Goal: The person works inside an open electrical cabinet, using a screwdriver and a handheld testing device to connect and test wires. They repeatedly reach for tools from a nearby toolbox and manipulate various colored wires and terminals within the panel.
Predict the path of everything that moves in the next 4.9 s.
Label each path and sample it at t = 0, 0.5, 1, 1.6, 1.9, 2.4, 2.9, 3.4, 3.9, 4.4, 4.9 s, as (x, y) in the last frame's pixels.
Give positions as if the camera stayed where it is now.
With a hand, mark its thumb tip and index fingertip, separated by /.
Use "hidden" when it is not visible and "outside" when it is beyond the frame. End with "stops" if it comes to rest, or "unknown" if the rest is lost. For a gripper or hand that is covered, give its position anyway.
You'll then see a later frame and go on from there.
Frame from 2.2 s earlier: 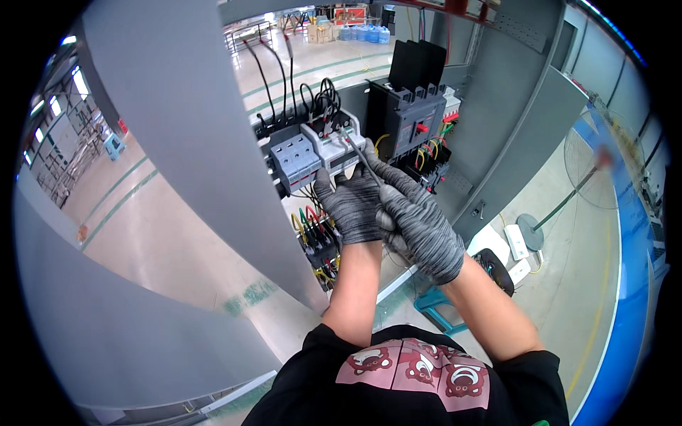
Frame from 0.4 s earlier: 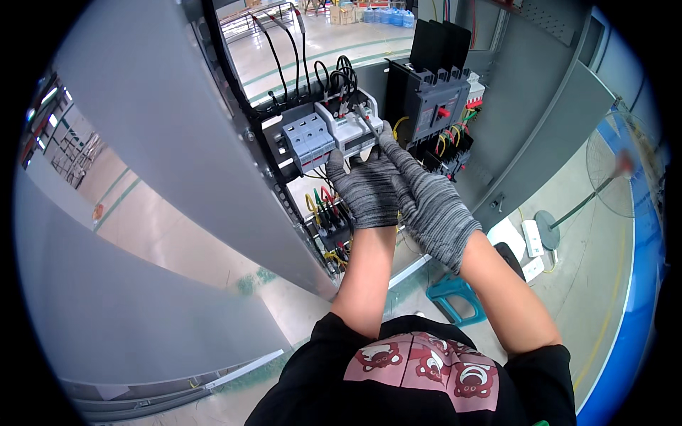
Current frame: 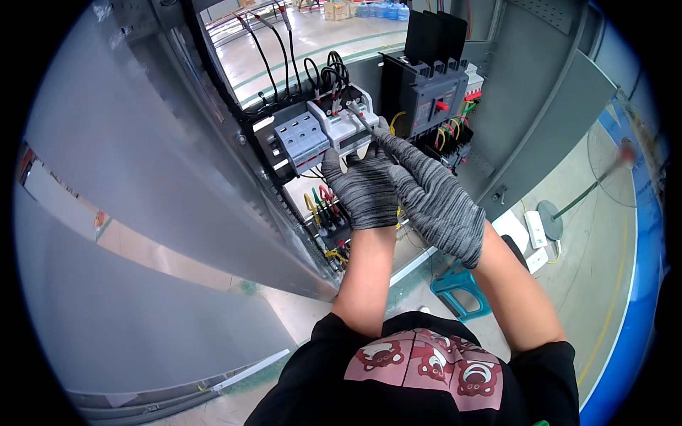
black-handled screwdriver: (378, 140) (380, 150) (407, 174) (451, 214) (456, 235) (454, 223) (428, 175) (388, 163) (400, 156) (420, 147) (423, 142)
left hand: (329, 147)/(350, 126) (331, 149)/(352, 125) (329, 175)/(353, 166) (311, 92)/(288, 77) (296, 90)/(279, 85) (307, 81)/(290, 78) (316, 83)/(296, 79) (328, 80)/(300, 69) (321, 82)/(321, 75) (328, 80)/(320, 73) (329, 81)/(321, 76)
right hand: (393, 171)/(383, 133) (395, 163)/(383, 133) (423, 202)/(412, 163) (460, 232)/(450, 219) (467, 250)/(455, 238) (468, 242)/(455, 230) (451, 212)/(436, 181) (403, 179)/(390, 170) (412, 169)/(410, 152) (431, 159)/(433, 142) (439, 157)/(446, 143)

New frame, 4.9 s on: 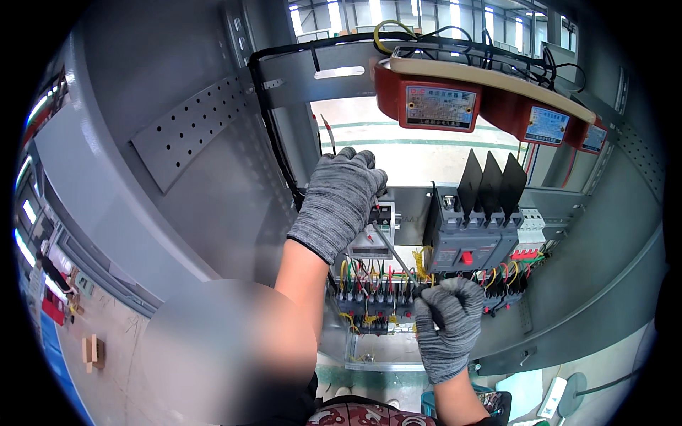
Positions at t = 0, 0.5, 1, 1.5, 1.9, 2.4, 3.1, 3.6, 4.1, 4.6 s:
black-handled screwdriver: (415, 283) (408, 280) (389, 287) (392, 289) (388, 290) stops
right hand: (423, 302)/(430, 295) (416, 306)/(419, 313) (384, 325)/(378, 311) (378, 324)/(377, 314) (376, 328)/(374, 318) (375, 327)/(375, 313) (372, 325)/(372, 315) (371, 338)/(365, 325) (372, 336)/(367, 323) (378, 329)/(374, 313)

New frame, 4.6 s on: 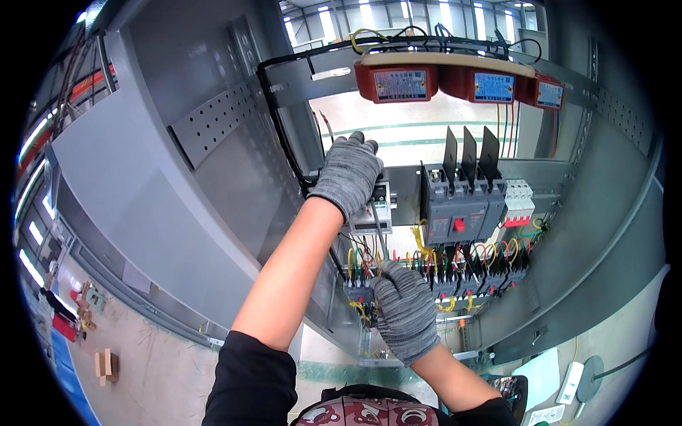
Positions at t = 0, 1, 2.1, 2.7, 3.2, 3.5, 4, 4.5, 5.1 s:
black-handled screwdriver: (385, 257) (378, 240) (381, 235) (391, 218) (444, 352) (457, 391) (466, 425) (499, 412) hidden
left hand: (362, 179)/(364, 167) (372, 159)/(374, 151) (368, 160)/(372, 153) (373, 160)/(376, 152) (342, 165)/(340, 154) (352, 218)/(355, 198) (460, 424)/(466, 423) (456, 409)/(459, 407) (457, 407)/(462, 403)
right hand: (381, 296)/(376, 280) (384, 271)/(392, 249) (382, 245)/(378, 229) (385, 240)/(386, 221) (304, 204)/(303, 196) (363, 289)/(363, 285) (460, 425)/(466, 423) (501, 417)/(502, 415) (497, 411)/(497, 410)

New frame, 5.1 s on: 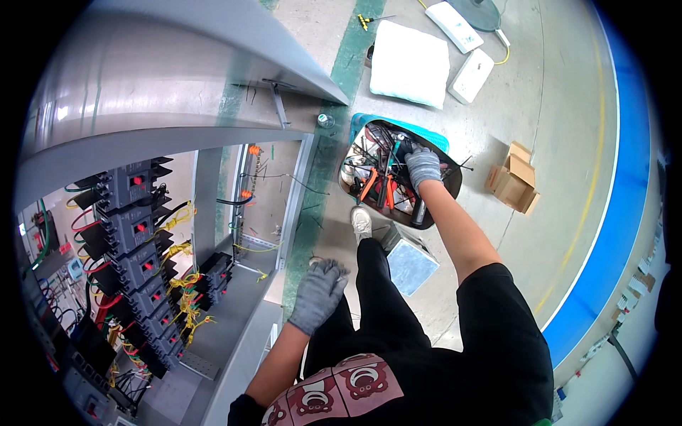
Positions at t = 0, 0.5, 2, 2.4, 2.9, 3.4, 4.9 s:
brown-handled screwdriver: hidden hidden outside (132, 425) outside outside outside
left hand: (345, 280)/(343, 265) (365, 218)/(360, 196) outside (112, 412)/(100, 402) (115, 411)/(104, 403) (117, 419)/(105, 412) outside/(127, 423)
right hand: (411, 160)/(411, 157) (412, 163)/(411, 157) outside outside outside outside outside

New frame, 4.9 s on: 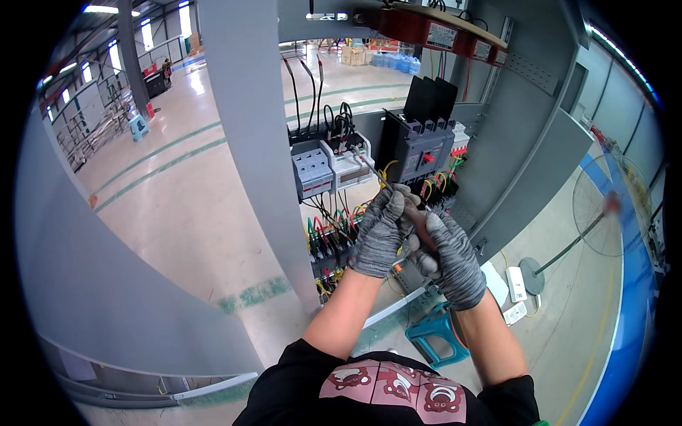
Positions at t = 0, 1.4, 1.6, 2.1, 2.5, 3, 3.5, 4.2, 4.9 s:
brown-handled screwdriver: (399, 199) (389, 198) (391, 201) (387, 197) (390, 197) (384, 197) (378, 197) (375, 205) (464, 335)
left hand: (392, 199)/(403, 192) (330, 174)/(351, 157) (360, 196)/(376, 187) (362, 91)/(347, 76) (328, 137)/(333, 127) (323, 125)/(325, 116) (320, 128)/(324, 121) (320, 131)/(319, 123) (268, 113)/(278, 110)
right hand: (426, 223)/(417, 213) (409, 210)/(394, 195) (409, 209)/(393, 197) (382, 214)/(379, 205) (389, 216)/(391, 195) (386, 202)/(377, 184) (374, 213)/(371, 199) (373, 204)/(369, 200) (458, 340)/(460, 332)

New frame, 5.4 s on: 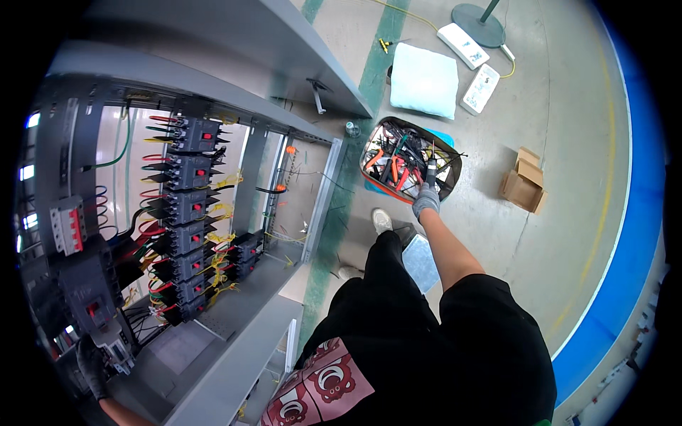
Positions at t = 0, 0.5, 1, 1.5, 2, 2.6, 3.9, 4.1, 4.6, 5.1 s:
brown-handled screwdriver: (422, 184) (430, 185) (436, 196) hidden hidden hidden hidden hidden hidden hidden
left hand: (95, 350)/(84, 332) (97, 365)/(85, 352) (95, 359)/(85, 349) (95, 336)/(88, 327) (92, 327)/(87, 318) (91, 320)/(85, 311) (94, 322)/(86, 313) (93, 319)/(85, 310) stops
right hand: (419, 191)/(426, 185) (433, 198)/(429, 182) (386, 169)/(399, 165) (382, 188)/(381, 163) (157, 362)/(131, 353) (147, 361)/(125, 345) (138, 368)/(123, 352) (133, 362)/(122, 348) stops

